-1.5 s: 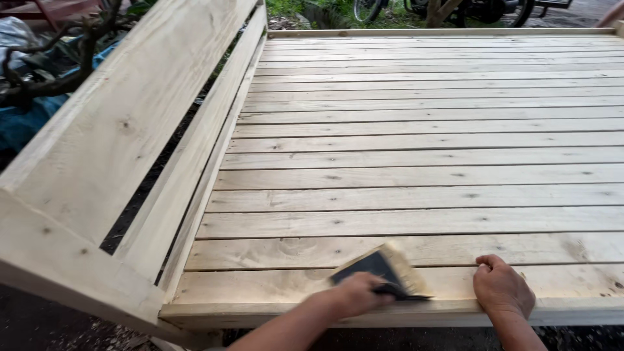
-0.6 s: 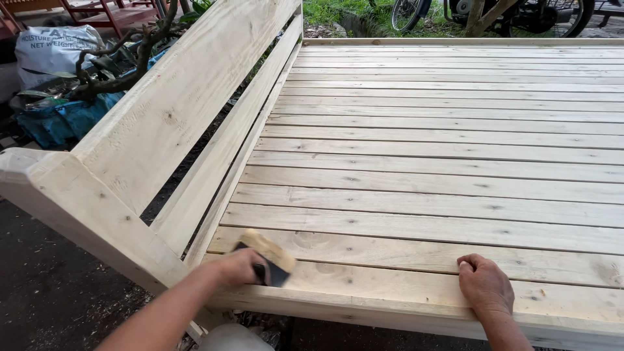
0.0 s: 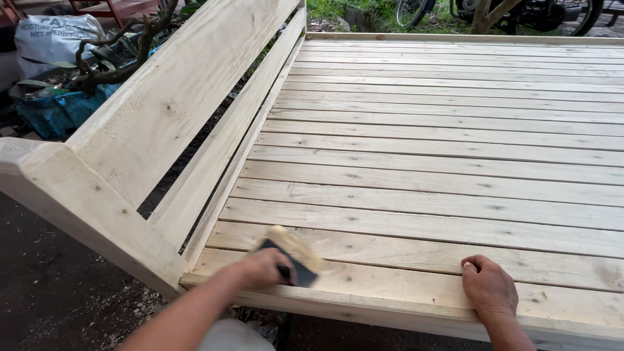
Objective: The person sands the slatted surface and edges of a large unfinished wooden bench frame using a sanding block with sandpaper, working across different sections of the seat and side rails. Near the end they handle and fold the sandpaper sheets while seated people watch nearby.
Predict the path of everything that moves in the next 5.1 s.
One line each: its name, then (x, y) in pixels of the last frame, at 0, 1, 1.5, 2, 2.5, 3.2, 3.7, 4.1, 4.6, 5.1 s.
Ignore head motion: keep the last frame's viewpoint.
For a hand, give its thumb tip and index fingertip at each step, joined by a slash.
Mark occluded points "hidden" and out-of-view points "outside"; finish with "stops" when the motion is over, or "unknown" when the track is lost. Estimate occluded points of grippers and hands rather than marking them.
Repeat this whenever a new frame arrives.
folded black and tan sandpaper sheets: (286, 258) (337, 266) (344, 266) (310, 260) (260, 254) (263, 254) (331, 262) (334, 264) (305, 261) (336, 264)
left hand: (284, 280)/(294, 281) (333, 287)/(346, 280) (347, 290)/(353, 280) (314, 280)/(320, 271) (256, 278)/(263, 266) (258, 279)/(265, 268) (334, 278)/(342, 269) (343, 282)/(346, 276) (307, 287)/(313, 277) (344, 286)/(346, 276)
right hand: (470, 266)/(464, 266) (470, 266)/(464, 266) (471, 265)/(464, 266) (446, 260)/(442, 260) (329, 291)/(328, 290) (363, 252)/(365, 271) (428, 262)/(434, 277) (437, 252)/(433, 268) (472, 257)/(467, 269) (463, 257)/(460, 271)

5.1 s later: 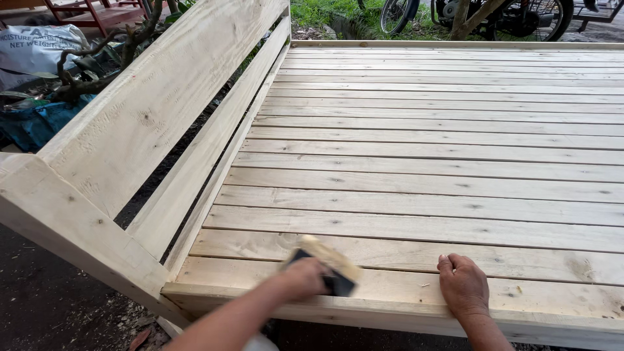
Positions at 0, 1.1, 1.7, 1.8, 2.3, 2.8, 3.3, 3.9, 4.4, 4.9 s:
folded black and tan sandpaper sheets: (322, 267) (388, 272) (379, 273) (379, 273) (367, 274) (405, 284) (384, 262) (441, 260) (421, 255) (441, 248)
left hand: (330, 289)/(332, 279) (393, 290)/(404, 289) (391, 299)/(393, 284) (391, 307)/(397, 294) (362, 291)/(363, 285) (428, 328)/(438, 302) (399, 289)/(408, 265) (454, 289)/(478, 277) (434, 283)/(451, 274) (442, 275)/(471, 264)
right hand: (444, 256)/(442, 269) (444, 253)/(440, 267) (443, 253)/(439, 267) (443, 252)/(439, 267) (445, 253)/(439, 267) (470, 249)/(456, 259) (532, 264)/(524, 269) (554, 267)/(538, 269) (527, 265)/(516, 270) (537, 273)/(524, 279)

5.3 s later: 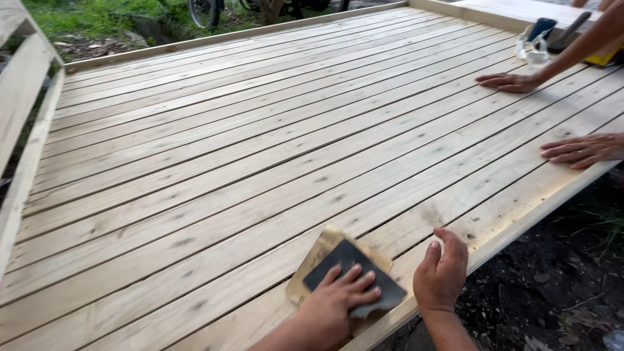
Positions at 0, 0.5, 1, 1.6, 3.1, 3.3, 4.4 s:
folded black and tan sandpaper sheets: (346, 276) (397, 240) (394, 218) (413, 221) (368, 226) (369, 219) (378, 226)
left hand: (346, 317)/(378, 290) (426, 272)/(435, 249) (417, 241)/(426, 218) (438, 245)/(444, 219) (359, 223)/(356, 221) (350, 209)/(352, 213) (342, 235)/(335, 219)
right hand: (435, 242)/(436, 230) (453, 244)/(452, 232) (454, 245)/(450, 233) (453, 249)/(450, 234) (400, 214)/(402, 213) (397, 203)/(390, 202) (383, 240)/(374, 242)

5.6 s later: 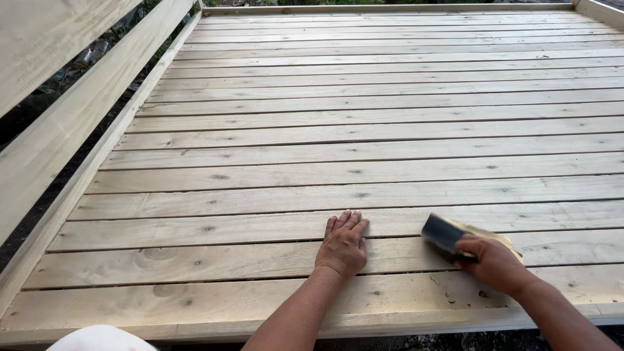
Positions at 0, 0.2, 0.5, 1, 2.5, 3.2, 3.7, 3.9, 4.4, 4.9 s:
folded black and tan sandpaper sheets: (464, 243) (466, 237) (463, 246) (459, 230) (469, 253) (473, 221) (456, 238) (466, 228) (511, 229) (483, 250)
left hand: (361, 238)/(365, 218) (361, 239)/(364, 218) (368, 239)/(370, 218) (377, 235)/(383, 217) (381, 237)/(383, 218) (380, 236)/(383, 216) (379, 237)/(382, 216) (379, 236)/(382, 215) (378, 236)/(383, 215) (369, 236)/(378, 220)
right hand: (452, 264)/(450, 256) (457, 252)/(456, 243) (451, 265)/(453, 257) (446, 244)/(446, 238) (456, 274)/(459, 271) (457, 236)/(458, 224) (445, 261)/(446, 258) (453, 242)/(450, 240) (488, 237)/(495, 225) (486, 277)/(480, 259)

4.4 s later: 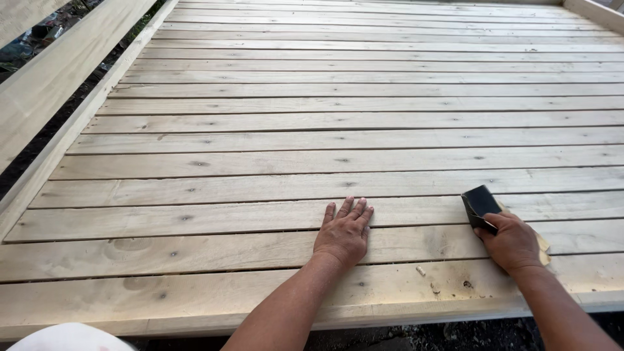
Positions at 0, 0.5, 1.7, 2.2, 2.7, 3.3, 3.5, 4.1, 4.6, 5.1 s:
folded black and tan sandpaper sheets: (497, 220) (469, 241) (436, 268) (408, 270) (469, 269) (450, 230) (447, 269) (490, 213) (406, 284) (443, 283)
left hand: (366, 226)/(371, 205) (357, 226)/(366, 210) (420, 293)/(441, 296) (384, 301)/(404, 304) (449, 287)/(471, 296) (446, 257)/(462, 258) (421, 291)/(443, 298) (455, 217)/(460, 209) (347, 194)/(355, 190) (367, 215)/(368, 213)
right hand: (474, 228)/(482, 216) (471, 267)/(465, 249) (552, 246)/(549, 254) (575, 247)/(567, 255) (567, 255)/(566, 263) (562, 251)/(561, 257) (564, 249)/(559, 259) (528, 246)/(501, 219) (419, 314)/(398, 296) (463, 294)/(448, 283)

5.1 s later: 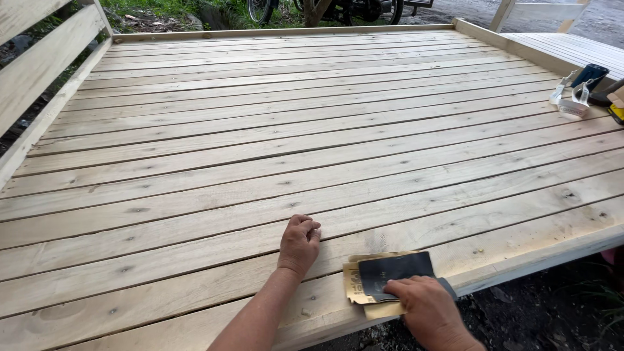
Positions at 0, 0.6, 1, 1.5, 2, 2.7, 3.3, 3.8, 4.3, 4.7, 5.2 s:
folded black and tan sandpaper sheets: (394, 281) (404, 275) (430, 272) (432, 273) (465, 273) (347, 282) (301, 231) (297, 245) (202, 248) (174, 251) (267, 248)
left hand: (316, 230)/(318, 228) (322, 235)/(322, 232) (324, 237)/(324, 232) (324, 239)/(326, 231) (322, 236)/(328, 230) (282, 237)/(290, 228) (235, 211)/(255, 206) (283, 243)/(267, 227) (222, 259)/(225, 230) (184, 257)/(205, 228) (272, 258)/(287, 239)
right hand: (412, 287)/(399, 280) (414, 293)/(391, 278) (418, 304)/(421, 279) (400, 301)/(413, 277) (437, 283)/(457, 260) (338, 312)/(334, 287) (313, 260)/(306, 250) (320, 243)/(309, 235) (335, 237)/(333, 236) (336, 238)/(332, 237) (309, 226)/(312, 214)

